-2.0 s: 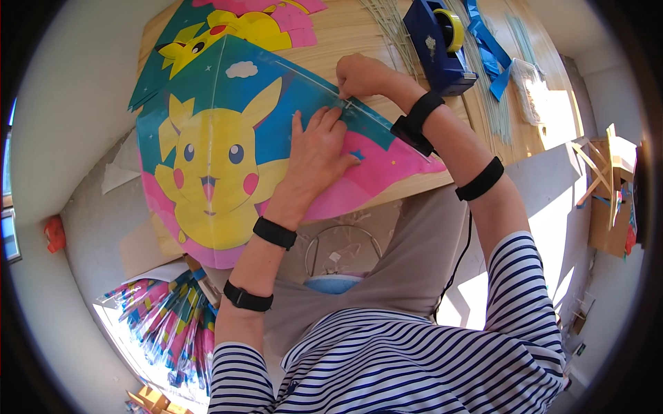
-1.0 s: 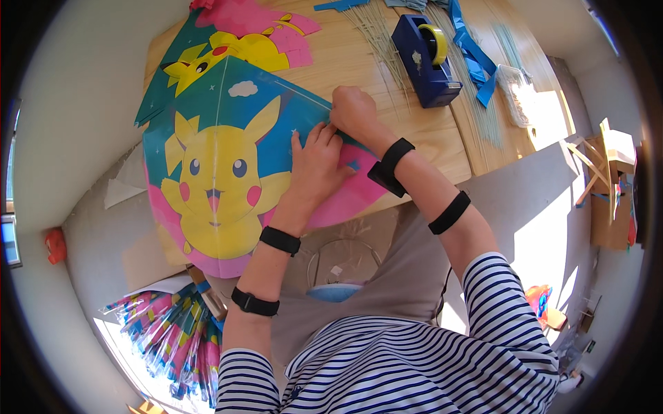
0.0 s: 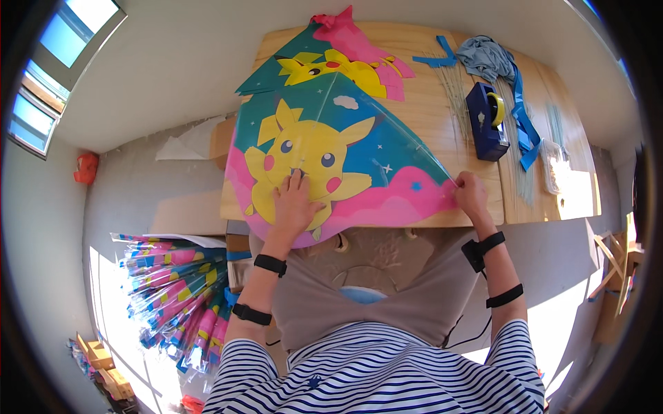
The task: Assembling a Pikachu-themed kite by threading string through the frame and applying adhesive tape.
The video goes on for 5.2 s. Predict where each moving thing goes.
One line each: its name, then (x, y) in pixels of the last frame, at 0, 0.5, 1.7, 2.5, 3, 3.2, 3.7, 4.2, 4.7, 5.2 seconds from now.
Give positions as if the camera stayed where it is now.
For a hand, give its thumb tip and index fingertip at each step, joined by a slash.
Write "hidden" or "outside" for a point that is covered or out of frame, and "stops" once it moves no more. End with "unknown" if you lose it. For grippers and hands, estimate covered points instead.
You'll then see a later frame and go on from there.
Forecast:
Pikachu kite sheet: (326, 164) (365, 181) (354, 147) (347, 132) (343, 135) stops
thin white rod with connector: hidden hidden (458, 119) (419, 141) (380, 184) (374, 184) (374, 179) (377, 187) stops
left hand: (322, 206)/(307, 180) (416, 204)/(420, 174) (357, 212)/(379, 177) (375, 155)/(364, 127) (347, 201)/(347, 186) (355, 192)/(358, 182) (374, 181)/(375, 179) (370, 186)/(371, 185) (372, 185)/(373, 184) (375, 186)/(377, 185)
right hand: (456, 188)/(460, 184) (433, 115)/(433, 106) (457, 155)/(459, 156) (451, 198)/(454, 197) (436, 219)/(434, 214) (431, 214)/(430, 211) (437, 200)/(433, 191) (410, 224)/(412, 207) stops

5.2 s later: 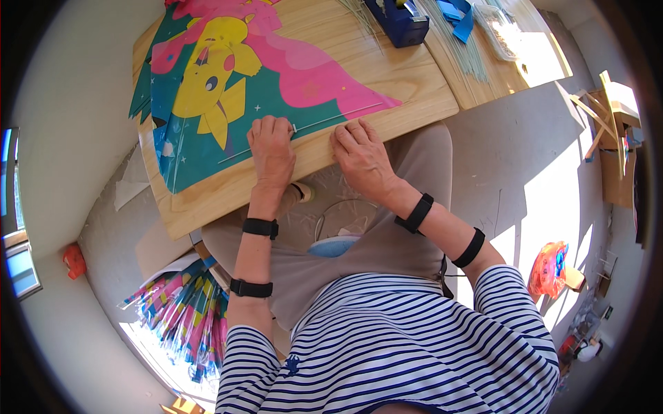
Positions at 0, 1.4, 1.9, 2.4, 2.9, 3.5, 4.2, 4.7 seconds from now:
left hand: (289, 131)/(289, 130) (291, 126)/(289, 122) (287, 121)/(288, 118) (279, 126)/(278, 118) (281, 133)/(280, 127) stops
right hand: (342, 156)/(337, 135) (334, 155)/(337, 118) stops

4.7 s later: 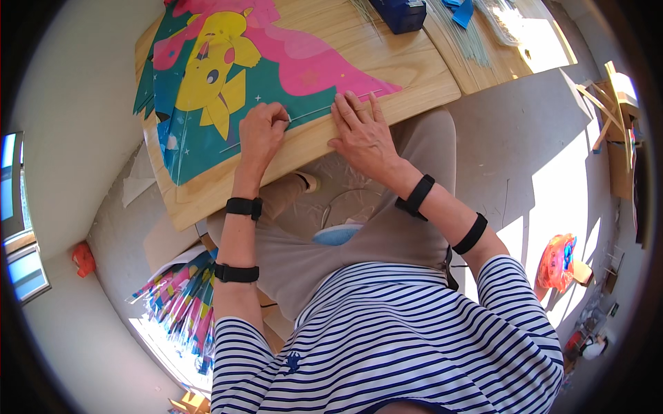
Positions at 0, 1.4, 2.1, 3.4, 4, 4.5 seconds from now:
thin white rod: hidden hidden hidden hidden outside (340, 76)
left hand: (282, 122)/(283, 120) (283, 122)/(283, 120) (283, 122)/(284, 120) (277, 128)/(273, 124) (282, 137)/(277, 134) (356, 93)/(359, 78)

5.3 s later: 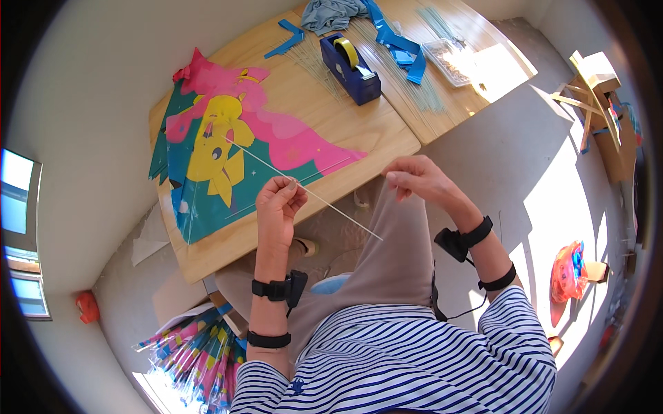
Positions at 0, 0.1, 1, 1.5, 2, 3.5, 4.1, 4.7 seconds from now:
thin white rod: (302, 187) (301, 199) (364, 177) (410, 163) (397, 160) hidden hidden hidden
strip of clear tape: hidden (376, 85) (414, 129) (434, 173) (427, 168) (418, 173) (391, 179) (273, 247)
left hand: (293, 182)/(292, 182) (293, 195)/(292, 194) (359, 173)/(359, 174) (403, 149)/(402, 150) (388, 147)/(388, 147) (371, 99)/(370, 101) (329, 111)/(323, 103) (163, 275)/(158, 271)
right hand: (392, 174)/(392, 177) (384, 96)/(386, 97) (455, 185)/(453, 190) (470, 238)/(469, 244) (466, 240)/(466, 243) (456, 245)/(456, 245) (455, 241)/(457, 237) (412, 206)/(411, 205)

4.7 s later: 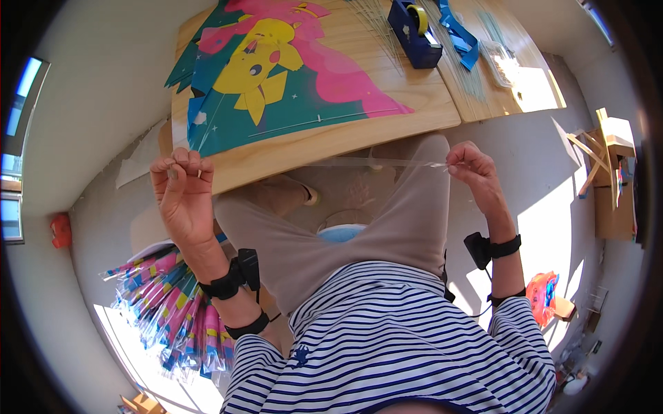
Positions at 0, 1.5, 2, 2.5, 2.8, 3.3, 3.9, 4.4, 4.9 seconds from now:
strip of clear tape: (326, 162) (314, 119) (315, 119) (312, 113) (313, 114) stops
left hand: (176, 173)/(169, 168) (214, 137)/(208, 135) (223, 137)/(217, 137) (217, 134)/(214, 133) (222, 134)/(215, 132) (224, 134)/(217, 132) (231, 131)/(227, 123) (237, 129)/(235, 121) (228, 133)/(225, 126)
right hand: (453, 167)/(454, 165) (409, 100)/(409, 101) (407, 102)/(408, 103) (413, 94)/(412, 94) (413, 94)/(414, 88) (411, 102)/(411, 93) (419, 99)/(417, 89) (423, 97)/(421, 89) (414, 101)/(411, 94)

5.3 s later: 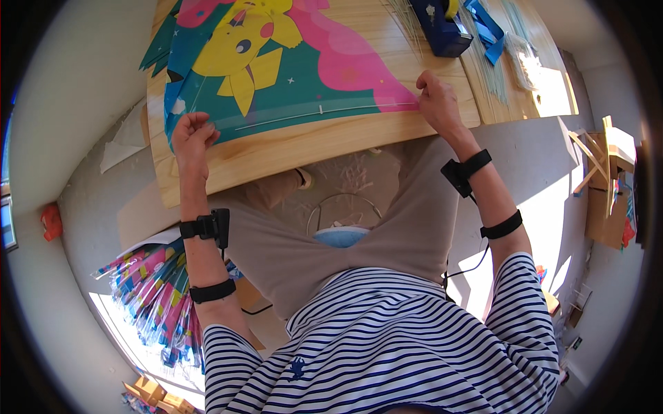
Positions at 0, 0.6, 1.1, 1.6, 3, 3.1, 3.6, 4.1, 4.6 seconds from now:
left hand: (210, 125)/(206, 117) (209, 129)/(205, 121) (211, 134)/(207, 124) (217, 132)/(213, 125) (221, 132)/(218, 126) (221, 132)/(218, 127) (223, 134)/(219, 128) (223, 134)/(212, 132) (222, 133)/(212, 137)

